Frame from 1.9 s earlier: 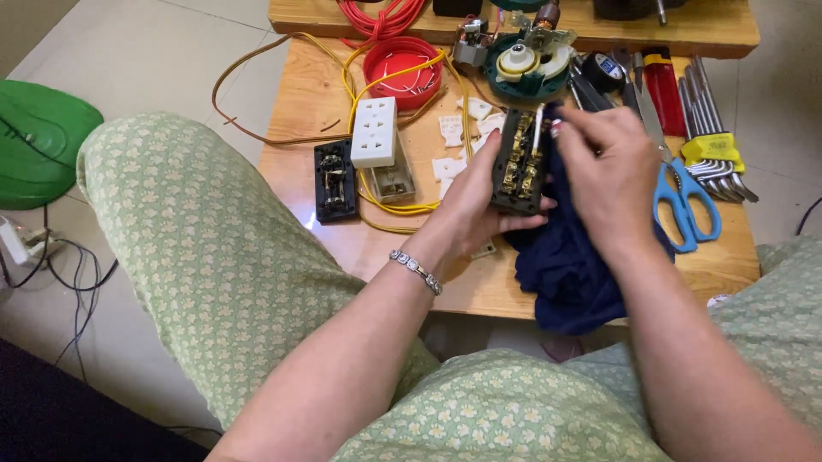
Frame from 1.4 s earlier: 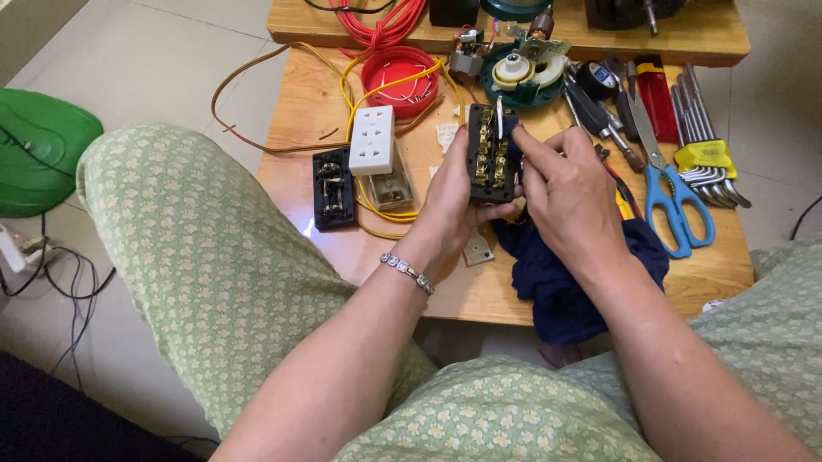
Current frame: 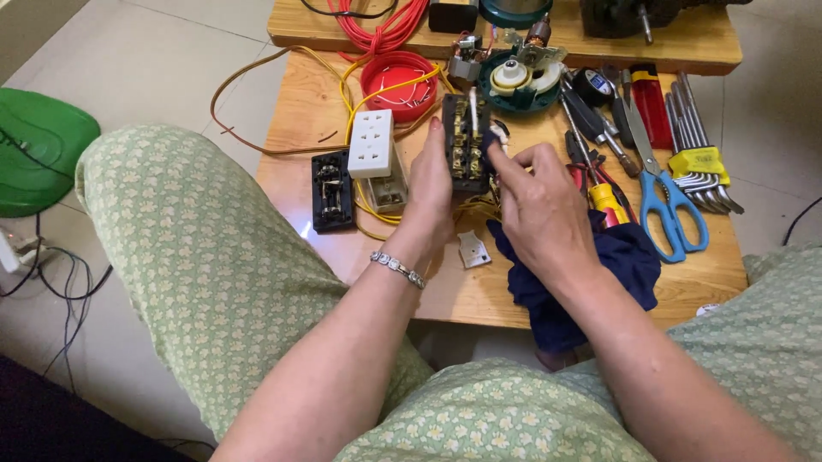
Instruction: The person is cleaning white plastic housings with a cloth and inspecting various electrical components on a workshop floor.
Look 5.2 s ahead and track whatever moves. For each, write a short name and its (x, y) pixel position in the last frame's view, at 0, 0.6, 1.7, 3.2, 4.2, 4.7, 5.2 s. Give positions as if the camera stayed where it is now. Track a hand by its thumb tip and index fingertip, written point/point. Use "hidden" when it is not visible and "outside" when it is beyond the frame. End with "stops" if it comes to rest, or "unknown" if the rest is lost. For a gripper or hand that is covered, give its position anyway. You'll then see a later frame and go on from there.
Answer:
black socket base with brass contacts: (466, 144) (442, 128) (462, 119) (492, 170) (501, 181) (521, 174) (515, 177)
navy blue cloth: (578, 282) (589, 269) (558, 266) (555, 262) (548, 254) (565, 253) (564, 257)
left hand: (431, 123)/(468, 137) (401, 120)/(447, 113) (441, 109)/(462, 112) (490, 152)/(494, 131) (509, 134)/(515, 140) (534, 175)/(522, 159) (533, 191)/(517, 154)
right hand: (511, 174)/(488, 150) (470, 203)/(446, 179) (512, 167)/(509, 143) (503, 160)/(505, 147) (528, 145)/(528, 132) (582, 126)/(581, 123) (548, 141)/(550, 141)

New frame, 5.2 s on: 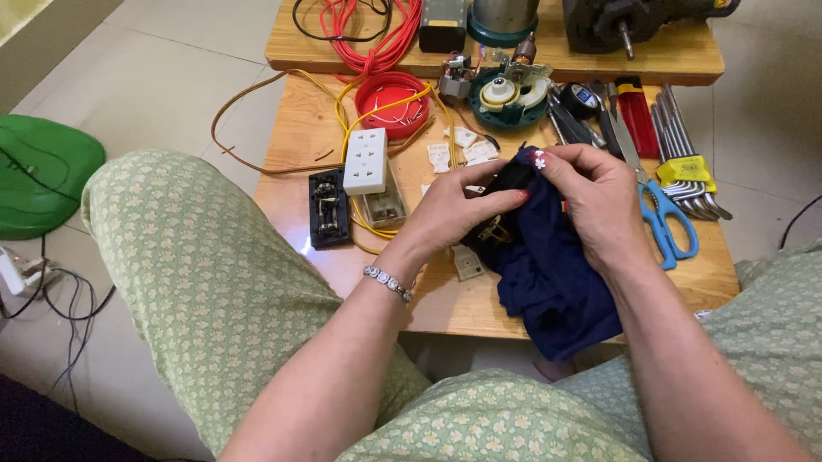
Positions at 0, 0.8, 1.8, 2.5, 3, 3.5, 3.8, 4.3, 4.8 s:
black socket base with brass contacts: (506, 190) (518, 191) (477, 182) (457, 180) (486, 154) (495, 163) (497, 156) (514, 163) (476, 167)
navy blue cloth: (556, 267) (558, 269) (541, 271) (537, 279) (535, 270) (537, 264) (537, 265) (554, 264) (544, 264)
left hand: (524, 203)/(508, 167) (533, 204)/(522, 160) (458, 152)/(465, 154) (434, 158)/(446, 156) (435, 135)/(451, 139) (501, 179)/(462, 133) (495, 169)/(471, 136) (503, 169)/(480, 123) (458, 139)/(464, 151)
right hand: (537, 154)/(539, 154) (555, 162)/(552, 160) (500, 179)/(511, 159) (487, 192)/(488, 184) (543, 154)/(529, 161) (555, 154)/(558, 140) (548, 149)/(558, 117) (600, 131)/(594, 145) (534, 170)/(540, 140)

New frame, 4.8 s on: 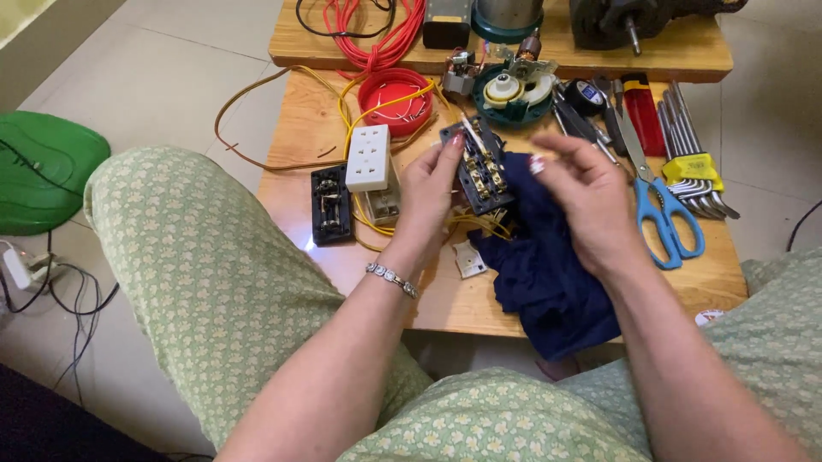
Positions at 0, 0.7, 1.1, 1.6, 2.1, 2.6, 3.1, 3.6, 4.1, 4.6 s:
black socket base with brass contacts: (478, 166) (478, 173) (487, 187) (472, 172) (483, 143) (497, 142) (497, 148) (499, 153) (528, 190) (476, 155)
left hand: (460, 137)/(466, 149) (459, 145)/(466, 153) (473, 150)/(478, 159) (457, 149)/(461, 150) (469, 139)/(433, 124) (476, 146)/(444, 116) (481, 152)/(447, 114) (483, 157)/(451, 126) (493, 150)/(514, 169) (459, 144)/(463, 141)
right hand: (537, 168)/(543, 138) (515, 188)/(512, 173) (521, 185)/(511, 171) (512, 195)/(501, 178) (551, 162)/(549, 146) (549, 159)/(560, 142) (543, 164)/(562, 148) (548, 161)/(548, 151) (581, 152)/(584, 145) (511, 186)/(498, 158)

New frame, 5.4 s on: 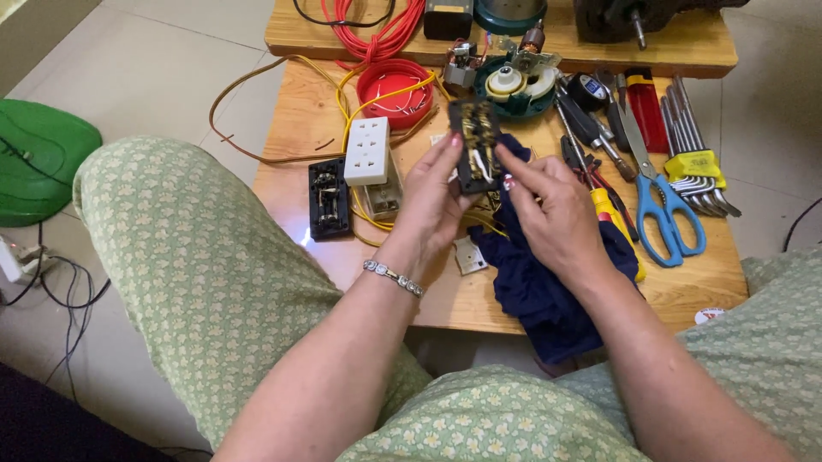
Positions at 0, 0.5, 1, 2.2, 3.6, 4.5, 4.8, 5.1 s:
black socket base with brass contacts: (475, 146) (481, 140) (485, 152) (500, 168) (497, 158) (508, 180) (507, 179) (502, 175)
navy blue cloth: (546, 280) (545, 280) (548, 283) (546, 272) (574, 279) (544, 265) stops
left hand: (457, 137)/(458, 131) (456, 139)/(466, 133) (466, 124)/(491, 138) (485, 127)/(510, 142) (477, 130)/(488, 151) (507, 140)/(508, 149) (498, 129)/(500, 149) (487, 126)/(497, 145)
right hand: (512, 187)/(499, 151) (506, 180)/(515, 144) (489, 195)/(489, 164) (525, 164)/(521, 144) (487, 191)/(477, 176) (554, 157)/(544, 136) (574, 151)/(573, 128) (538, 164)/(544, 140)

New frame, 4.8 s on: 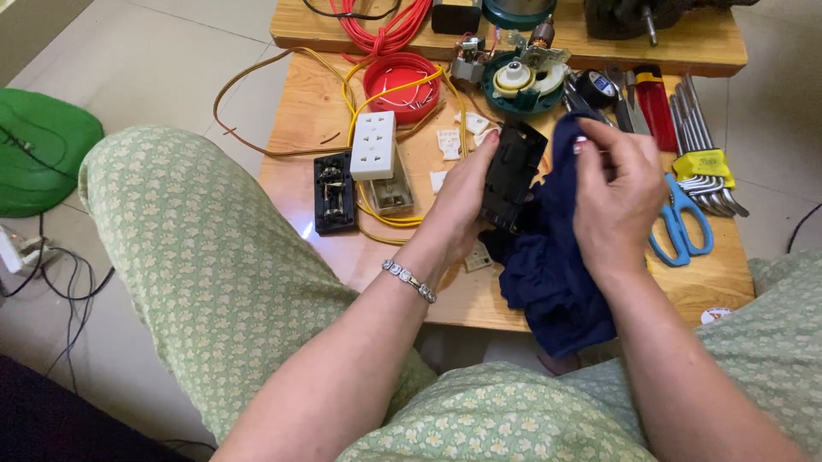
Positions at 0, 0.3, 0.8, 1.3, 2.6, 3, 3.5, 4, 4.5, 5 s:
black socket base with brass contacts: (512, 176) (507, 172) (481, 158) (495, 155) (458, 137) (465, 142) (518, 158) (491, 159) (457, 153) (449, 153)
navy blue cloth: (547, 259) (547, 262) (550, 274) (550, 276) (582, 274) (591, 272) (552, 280) (591, 276) stops
left hand: (505, 125)/(505, 145) (493, 122)/(502, 142) (456, 116)/(481, 135) (477, 128)/(486, 121) (418, 111)/(448, 115) (421, 124)/(455, 124) (485, 121)/(511, 136) (455, 135)/(482, 151) (420, 126)/(446, 137) (410, 120)/(438, 134)
right hand: (581, 148)/(580, 125) (544, 161)/(550, 137) (509, 174)/(509, 150) (509, 185)/(510, 146) (478, 202)/(465, 183) (471, 205)/(457, 191) (509, 167)/(516, 158) (483, 190)/(475, 171) (462, 215)/(450, 207) (480, 204)/(467, 191)

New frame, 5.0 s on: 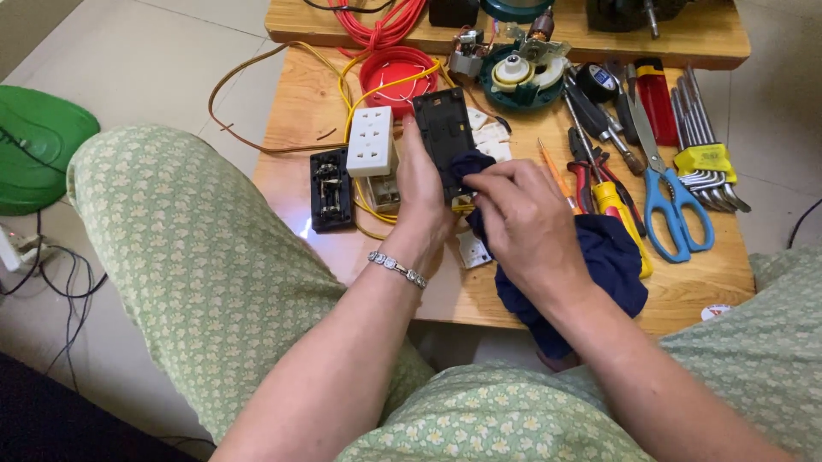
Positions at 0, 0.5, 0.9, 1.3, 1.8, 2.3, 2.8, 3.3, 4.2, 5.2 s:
black socket base with brass contacts: (447, 142) (447, 135) (441, 124) (438, 126) (441, 124) (444, 122) (437, 118) (450, 116) (456, 132) (529, 121)
navy blue cloth: (588, 269) (584, 264) (547, 244) (578, 266) (587, 262) (580, 265) (541, 262) (580, 264) (539, 263) (535, 272)
left hand: (408, 109)/(436, 124) (404, 109)/(433, 114) (392, 110)/(432, 92) (391, 103)/(432, 85) (389, 96)/(440, 87) (399, 95)/(445, 87) (390, 96)/(443, 79) (407, 92)/(472, 96) (429, 97)/(446, 102) (494, 124)/(494, 128)
right hand: (478, 194)/(465, 181) (480, 188)/(462, 175) (585, 148)/(577, 124) (479, 186)/(471, 153) (459, 211)/(439, 176) (467, 198)/(462, 171) (531, 172)/(530, 144) (472, 203)/(464, 179) (534, 168)/(530, 148) (553, 148)/(544, 133)

